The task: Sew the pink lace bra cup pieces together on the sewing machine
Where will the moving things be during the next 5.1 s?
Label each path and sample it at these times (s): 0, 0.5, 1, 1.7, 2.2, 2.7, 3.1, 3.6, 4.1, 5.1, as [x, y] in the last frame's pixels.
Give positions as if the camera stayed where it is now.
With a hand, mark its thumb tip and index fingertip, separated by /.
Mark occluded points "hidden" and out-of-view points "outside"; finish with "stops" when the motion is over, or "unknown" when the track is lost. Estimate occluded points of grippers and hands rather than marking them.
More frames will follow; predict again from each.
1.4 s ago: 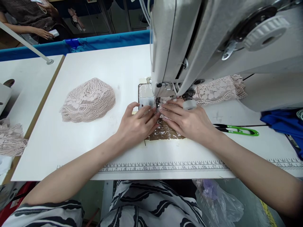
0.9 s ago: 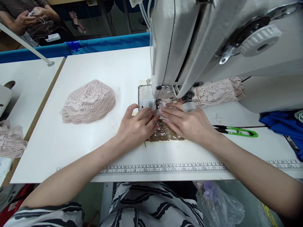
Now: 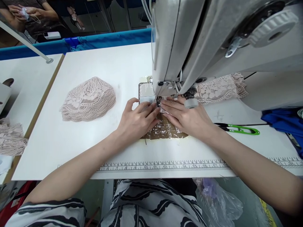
pink lace bra cup piece: [163, 110] [166, 111] [167, 125] [160, 122] [148, 107] [145, 104] [145, 103] [144, 102] [143, 104] [145, 106]
left hand: [158, 117]/[161, 110] [157, 117]/[162, 110] [154, 119]/[156, 114] [148, 117]/[150, 108] [157, 117]/[156, 108] [161, 124]/[160, 110] [160, 124]/[160, 111] [160, 124]/[160, 111] [154, 123]/[157, 123] [155, 111]/[157, 112]
right hand: [166, 112]/[161, 106] [168, 109]/[161, 104] [170, 106]/[164, 104] [181, 110]/[168, 113] [165, 120]/[159, 117] [165, 119]/[160, 109] [165, 120]/[161, 110] [165, 118]/[161, 109] [168, 115]/[160, 117] [164, 109]/[163, 111]

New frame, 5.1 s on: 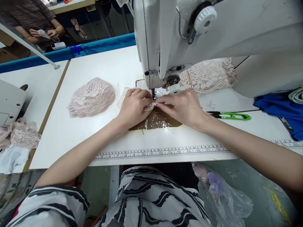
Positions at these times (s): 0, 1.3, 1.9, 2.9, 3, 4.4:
pink lace bra cup piece: [141, 100] [139, 97] [139, 96] [139, 95] [138, 94] [138, 92]
left hand: [150, 104]/[152, 105] [149, 111]/[157, 105] [149, 111]/[156, 105] [150, 112]/[156, 108] stops
right hand: [158, 100]/[157, 103] [161, 109]/[157, 111] [161, 108]/[156, 109] [160, 111]/[155, 108] [160, 110]/[155, 108] [159, 107]/[154, 103]

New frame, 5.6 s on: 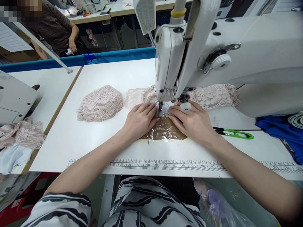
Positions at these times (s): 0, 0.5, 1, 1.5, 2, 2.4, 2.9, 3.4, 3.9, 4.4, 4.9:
pink lace bra cup piece: [142, 98] [139, 101] [132, 137] [93, 111] [104, 103] [100, 103] stops
pink lace bra cup piece: [214, 96] [214, 96] [214, 96] [214, 96] [214, 96] [214, 96] [206, 95] [207, 97] [160, 148] [151, 152] [153, 145]
left hand: [158, 117]/[158, 107] [142, 111]/[141, 114] [139, 123]/[139, 126] [74, 97]/[76, 102] [95, 91]/[96, 89] [84, 94]/[87, 92] [151, 119]/[148, 120] [156, 128]/[158, 125] [159, 134]/[156, 132] [159, 142]/[160, 138] [156, 126]/[151, 127]
right hand: [171, 114]/[168, 111] [176, 112]/[171, 110] [136, 126]/[142, 124] [106, 101]/[108, 99] [119, 93]/[114, 89] [135, 119]/[128, 116] [202, 106]/[202, 101] [195, 108]/[192, 112] [177, 164]/[175, 167] [159, 141]/[155, 131] [165, 126]/[162, 124]

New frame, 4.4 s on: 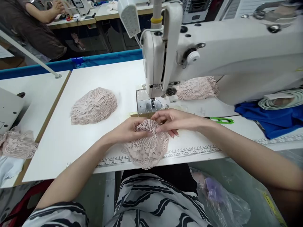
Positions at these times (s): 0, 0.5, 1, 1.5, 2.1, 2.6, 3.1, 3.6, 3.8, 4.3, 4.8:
pink lace bra cup piece: [148, 145] [148, 136] [148, 138] [148, 138] [152, 143] [154, 150] [152, 141] [156, 133] [158, 132] [157, 126] [157, 125]
left hand: [154, 134]/[155, 131] [150, 121]/[146, 122] [150, 122]/[147, 123] [150, 123]/[148, 123] [153, 127]/[158, 124] [154, 132]/[157, 132] [153, 124]/[153, 127] [152, 122]/[157, 119] [157, 127]/[158, 118] [159, 122]/[157, 112] [159, 122]/[157, 111]
right hand: [154, 133]/[150, 125] [158, 120]/[155, 118] [157, 123]/[157, 121] [158, 123]/[155, 123] [163, 132]/[155, 135] [166, 138]/[159, 143] [156, 121]/[158, 125] [156, 111]/[156, 114] [157, 110]/[157, 111] [161, 112]/[157, 108] [161, 112]/[158, 107]

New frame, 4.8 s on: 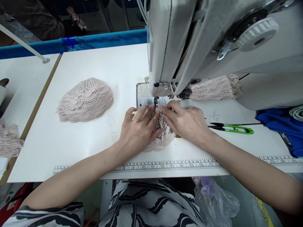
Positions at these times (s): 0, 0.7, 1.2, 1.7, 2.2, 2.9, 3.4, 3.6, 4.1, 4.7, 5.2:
pink lace bra cup piece: [159, 129] [161, 134] [161, 134] [160, 131] [160, 129] [161, 128] [161, 125] [161, 124] [156, 119] [157, 110] [159, 111]
left hand: [162, 126]/[160, 112] [163, 133]/[163, 120] [163, 134]/[163, 118] [163, 129]/[161, 113] [161, 128]/[161, 113] [163, 128]/[160, 113] [162, 124]/[159, 110] [161, 125]/[160, 109] [145, 130]/[150, 133] [157, 114]/[153, 110] [160, 115]/[142, 123]
right hand: [164, 113]/[162, 106] [163, 112]/[162, 108] [164, 113]/[159, 115] [167, 110]/[157, 109] [170, 109]/[160, 108] [171, 110]/[160, 106] [172, 108]/[161, 103] [173, 107]/[162, 103] [172, 128]/[172, 132] [172, 103]/[161, 103] [172, 106]/[161, 105]

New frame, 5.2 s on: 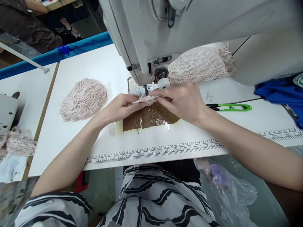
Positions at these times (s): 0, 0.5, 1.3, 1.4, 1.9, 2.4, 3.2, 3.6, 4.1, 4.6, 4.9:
pink lace bra cup piece: [148, 99] [146, 107] [146, 102] [146, 101] [147, 97] [147, 99] [147, 100] [147, 101] [146, 99] [146, 98] [144, 94]
left hand: [148, 102]/[132, 113] [146, 117]/[152, 114] [145, 113]/[152, 108] [144, 112]/[151, 107] [143, 106]/[150, 99] [144, 103]/[149, 100] [148, 107]/[147, 104] [144, 105]/[148, 106] [144, 114]/[153, 109] [144, 112]/[153, 106] [143, 107]/[152, 102]
right hand: [159, 92]/[150, 94] [159, 108]/[153, 113] [159, 105]/[154, 110] [158, 104]/[154, 108] [158, 96]/[153, 99] [154, 98]/[150, 99] [151, 99]/[148, 102] [151, 98]/[148, 103] [155, 106]/[150, 111] [155, 105]/[151, 110] [155, 100]/[152, 104]

